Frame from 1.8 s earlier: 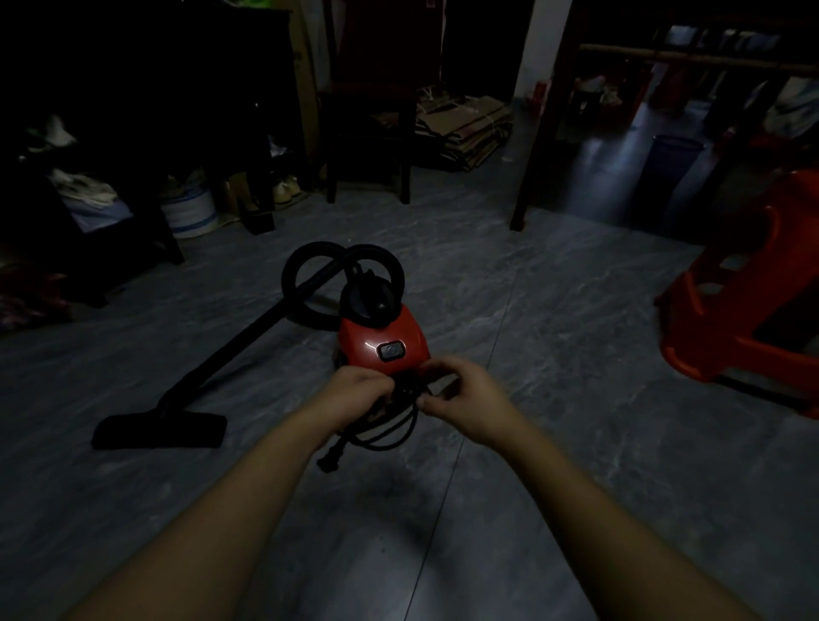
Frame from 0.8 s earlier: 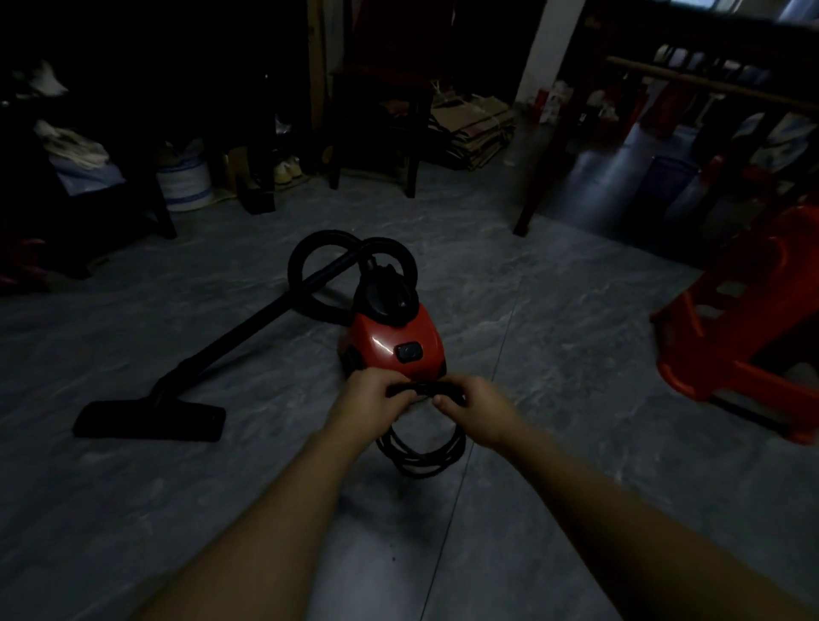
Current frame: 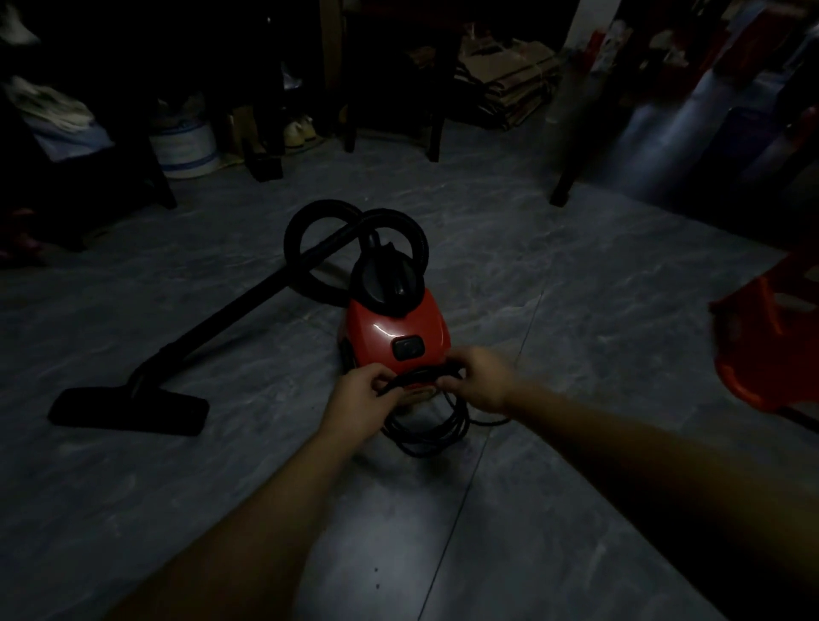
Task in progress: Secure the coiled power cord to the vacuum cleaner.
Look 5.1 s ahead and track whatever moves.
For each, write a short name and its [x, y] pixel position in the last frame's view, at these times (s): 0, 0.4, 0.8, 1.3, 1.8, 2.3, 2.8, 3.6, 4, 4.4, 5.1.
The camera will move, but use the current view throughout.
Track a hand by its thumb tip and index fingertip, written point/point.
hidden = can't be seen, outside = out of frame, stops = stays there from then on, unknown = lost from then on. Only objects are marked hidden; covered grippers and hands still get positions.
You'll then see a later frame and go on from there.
black coiled power cord: [426, 411] [425, 405] [421, 401] [415, 414] [408, 414] stops
left hand: [399, 393]/[398, 385] [402, 392]/[404, 378] [404, 385]/[400, 374] [394, 393]/[388, 385] [385, 390]/[375, 386] [382, 399]/[374, 386] [378, 391]/[370, 386] [370, 394]/[366, 394] [372, 391]/[366, 394] [372, 391]/[369, 397] [381, 383]/[373, 399]
right hand: [441, 383]/[436, 371] [435, 381]/[430, 369] [441, 377]/[437, 365] [433, 386]/[434, 381] [426, 390]/[430, 383] [424, 389]/[426, 385] [424, 388]/[426, 386] [420, 391]/[425, 390] [426, 387]/[427, 384] [429, 377]/[426, 383] [422, 377]/[425, 383]

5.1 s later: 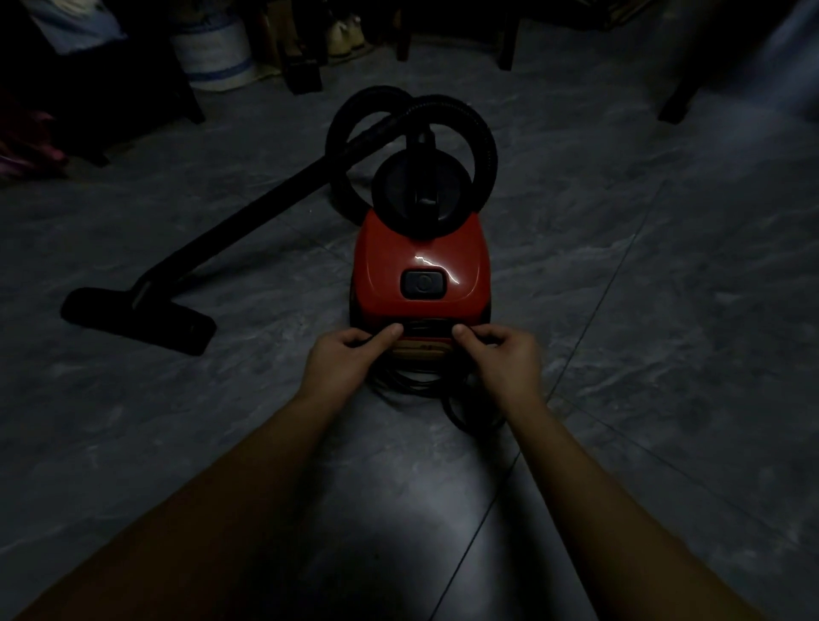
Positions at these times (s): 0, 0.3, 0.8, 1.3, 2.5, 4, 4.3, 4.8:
black coiled power cord: [425, 369] [424, 370] [425, 365] [425, 366] [418, 365] [419, 357] stops
left hand: [398, 326]/[388, 347] [400, 324]/[388, 346] [404, 325]/[391, 348] [405, 320]/[389, 351] [396, 331]/[395, 344] [402, 318]/[380, 322] [397, 325]/[387, 313] [392, 329]/[388, 312]
right hand: [457, 324]/[461, 333] [457, 327]/[461, 336] [461, 323]/[473, 326] [458, 321]/[463, 334] [433, 315]/[468, 326] [441, 315]/[462, 327] [443, 319]/[464, 323] [441, 330]/[448, 316]

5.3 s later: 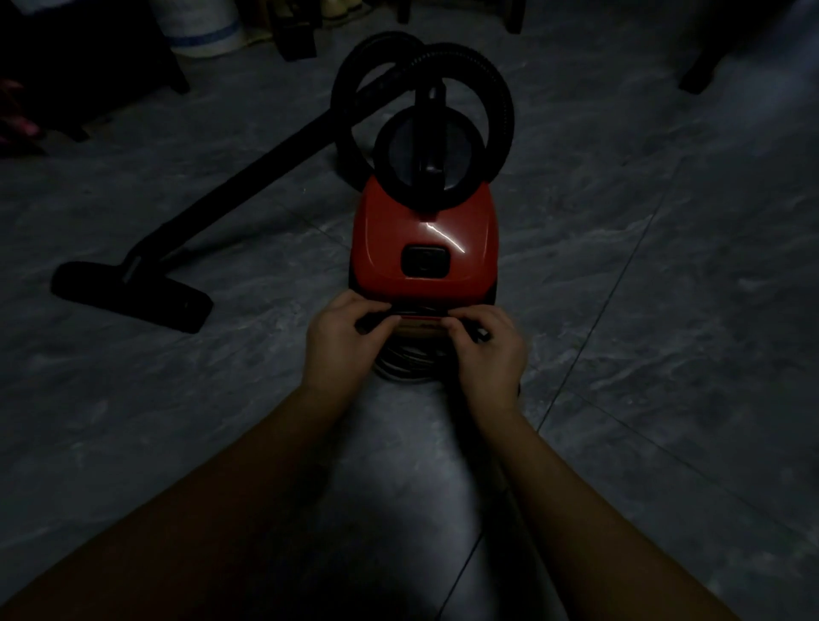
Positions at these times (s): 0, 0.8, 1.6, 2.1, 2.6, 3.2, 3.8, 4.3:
left hand: [394, 319]/[388, 306] [398, 311]/[392, 301] [394, 314]/[385, 306] [394, 315]/[386, 309] [389, 314]/[383, 304] [395, 313]/[385, 307] [389, 321]/[385, 304] [401, 349]/[380, 302]
right hand: [448, 319]/[450, 316] [448, 309]/[452, 303] [452, 309]/[458, 304] [455, 309]/[459, 307] [462, 312]/[468, 304] [459, 309]/[468, 304] [465, 317]/[471, 300] [459, 347]/[475, 306]

